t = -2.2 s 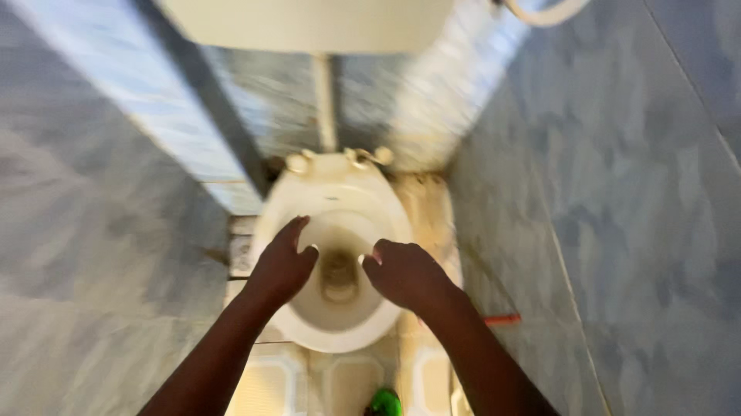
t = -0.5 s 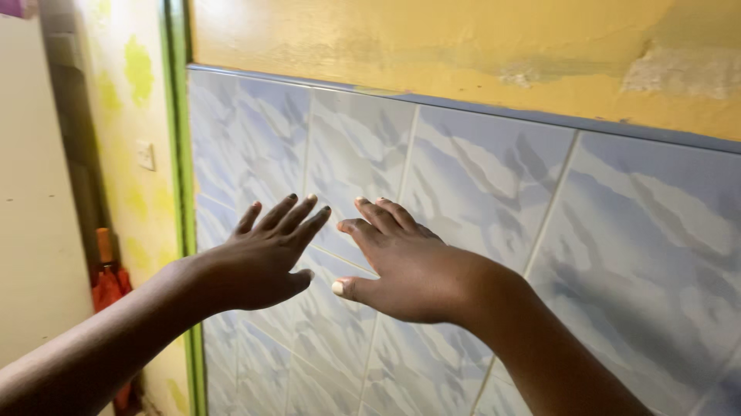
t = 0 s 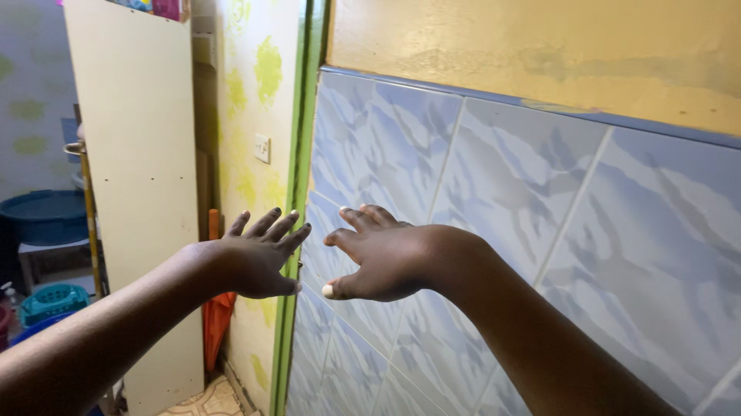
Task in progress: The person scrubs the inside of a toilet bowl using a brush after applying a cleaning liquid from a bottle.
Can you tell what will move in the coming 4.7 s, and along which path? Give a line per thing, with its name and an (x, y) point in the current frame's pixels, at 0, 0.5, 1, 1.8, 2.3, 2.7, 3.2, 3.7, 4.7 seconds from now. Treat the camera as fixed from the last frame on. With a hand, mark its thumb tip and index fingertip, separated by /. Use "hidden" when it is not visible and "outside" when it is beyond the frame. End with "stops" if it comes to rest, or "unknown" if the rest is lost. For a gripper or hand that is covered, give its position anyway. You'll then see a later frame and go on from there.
yellow toilet cleaner bottle: hidden hidden hidden hidden (169, 4) (169, 4) (169, 4) (169, 4) outside
left hand: (301, 290)/(308, 225) (233, 229)/(228, 181) (229, 232)/(229, 188) (252, 220)/(261, 169) (222, 172)/(226, 127) (210, 153)/(209, 109) (208, 134)/(206, 89) (199, 83)/(192, 42) outside
right hand: (330, 293)/(334, 237) (254, 233)/(261, 206) (240, 214)/(242, 193) (251, 188)/(268, 152) (209, 144)/(225, 107) (204, 127)/(218, 93) (214, 106)/(225, 70) (204, 68)/(219, 39) outside

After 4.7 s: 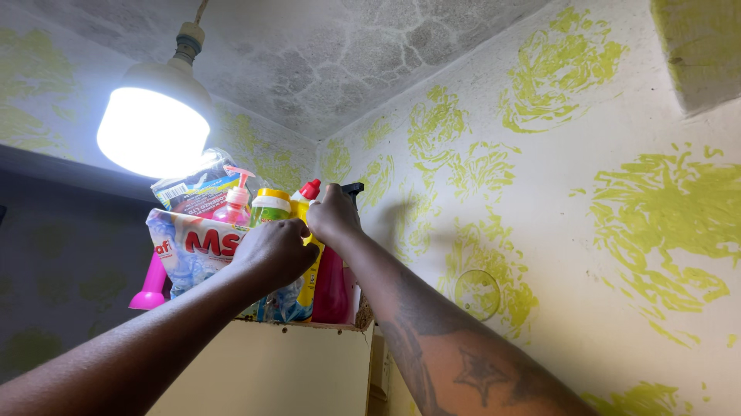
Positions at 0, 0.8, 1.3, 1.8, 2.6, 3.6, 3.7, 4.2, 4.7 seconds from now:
yellow toilet cleaner bottle: (306, 252) (298, 256) (376, 241) outside hidden hidden hidden hidden hidden
red bottle cap: (310, 190) (303, 190) (378, 138) outside hidden hidden hidden hidden hidden
left hand: (311, 250)/(305, 241) (297, 239)/(277, 235) (348, 261)/(337, 205) (661, 413)/outside unknown
right hand: (315, 203)/(331, 188) (287, 232)/(311, 225) (365, 202)/(396, 190) outside unknown

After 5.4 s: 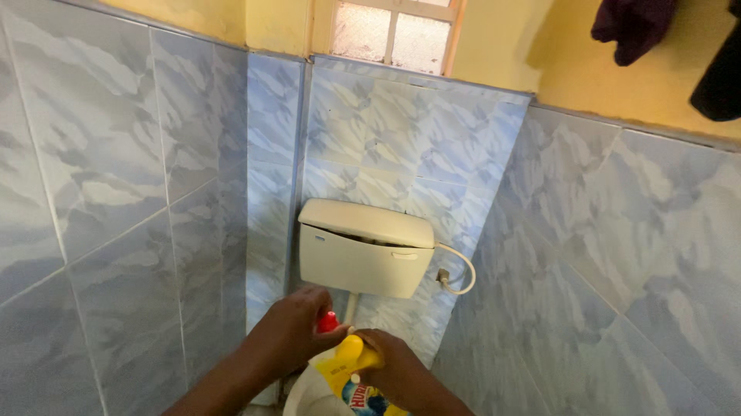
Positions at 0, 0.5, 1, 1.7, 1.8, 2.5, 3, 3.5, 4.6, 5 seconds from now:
yellow toilet cleaner bottle: (359, 387) (349, 373) (377, 383) outside outside outside outside outside outside outside
red bottle cap: (329, 322) (338, 321) (371, 335) (375, 368) (376, 374) (383, 402) (392, 376) outside (313, 410) (313, 413)
left hand: (344, 334)/(326, 318) (352, 328)/(338, 319) (382, 340)/(370, 336) (390, 369)/(387, 374) (388, 382)/(389, 379) (392, 396)/(394, 401) (402, 362)/(403, 370) outside (339, 411)/outside (339, 415)/outside
right hand: (359, 379)/(351, 343) (347, 371)/(346, 343) (372, 375)/(371, 360) (375, 408)/(378, 392) outside/(376, 404) outside outside/(383, 413) outside outside outside

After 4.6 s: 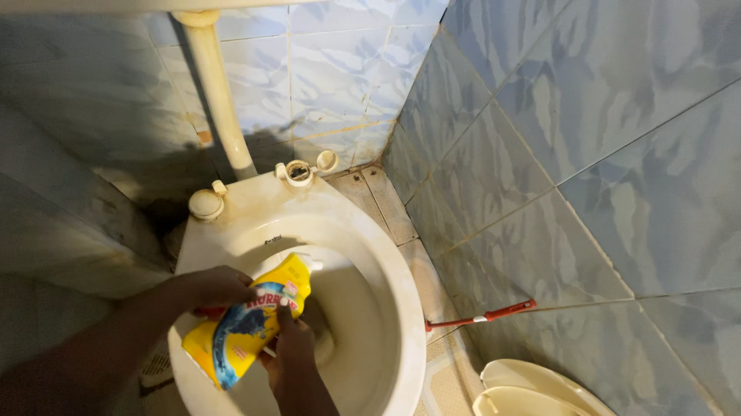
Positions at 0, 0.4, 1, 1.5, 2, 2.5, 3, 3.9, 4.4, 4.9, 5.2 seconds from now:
yellow toilet cleaner bottle: (249, 320) (252, 318) (267, 315) (277, 321) (272, 331) (251, 333) (231, 332) (185, 316) (226, 320) (285, 334) (308, 347)
red bottle cap: (208, 311) (214, 308) (235, 299) hidden hidden hidden hidden (154, 275) (187, 289) (222, 282) (256, 237)
left hand: (255, 297)/(253, 299) (259, 294)/(253, 303) (268, 289)/(267, 297) (278, 296)/(288, 300) (280, 309)/(290, 306) (257, 311)/(269, 305) (241, 314)/(254, 307) (197, 289)/(181, 288) (230, 292)/(222, 293) (242, 242)/(256, 268) (258, 213)/(267, 211)
right hand: (283, 306)/(273, 308) (282, 307)/(273, 311) (292, 307)/(285, 313) (298, 325)/(290, 323) (288, 341)/(278, 331) (217, 334)/(228, 324) (223, 326)/(211, 324) (223, 304)/(211, 312) (259, 306)/(250, 310) (301, 317)/(309, 304) (315, 344)/(336, 303)

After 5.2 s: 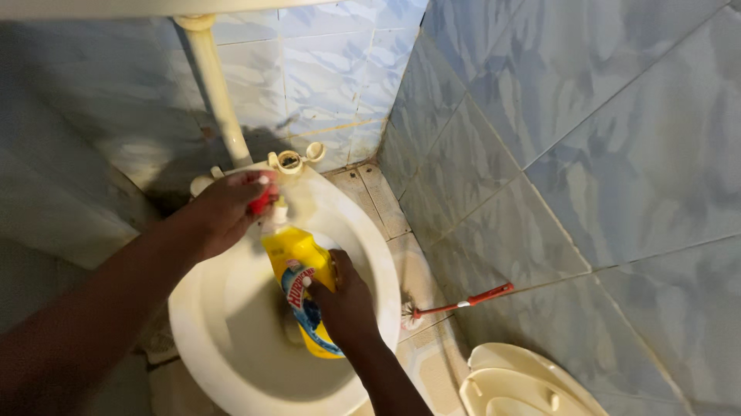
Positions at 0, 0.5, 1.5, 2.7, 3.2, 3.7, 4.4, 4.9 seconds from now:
yellow toilet cleaner bottle: (303, 287) (350, 274) (323, 370) (61, 113) hidden hidden outside outside
red bottle cap: (262, 201) (288, 234) (247, 347) hidden hidden hidden hidden hidden
left hand: (262, 180)/(271, 181) (298, 240)/(299, 219) (243, 236)/(263, 272) unknown
right hand: (309, 283)/(328, 253) (373, 297)/(381, 263) (347, 367)/(333, 321) unknown

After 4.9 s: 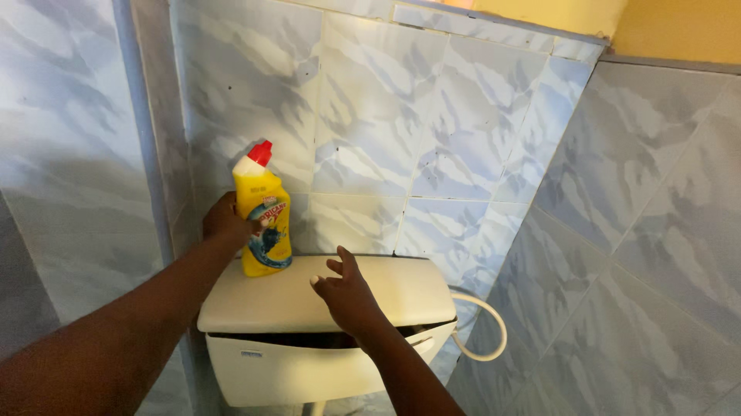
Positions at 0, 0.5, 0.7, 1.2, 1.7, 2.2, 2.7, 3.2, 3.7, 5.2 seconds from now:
yellow toilet cleaner bottle: (263, 220) (268, 221) (255, 243) (255, 243) hidden hidden hidden hidden hidden hidden
red bottle cap: (261, 153) (269, 156) (270, 166) hidden hidden hidden hidden hidden hidden hidden
left hand: (266, 223)/(252, 203) (270, 236)/(218, 202) (327, 299)/(314, 242) outside outside outside outside outside outside outside
right hand: (315, 280)/(340, 250) (313, 282)/(340, 253) (337, 309)/(358, 271) outside outside outside outside outside outside outside

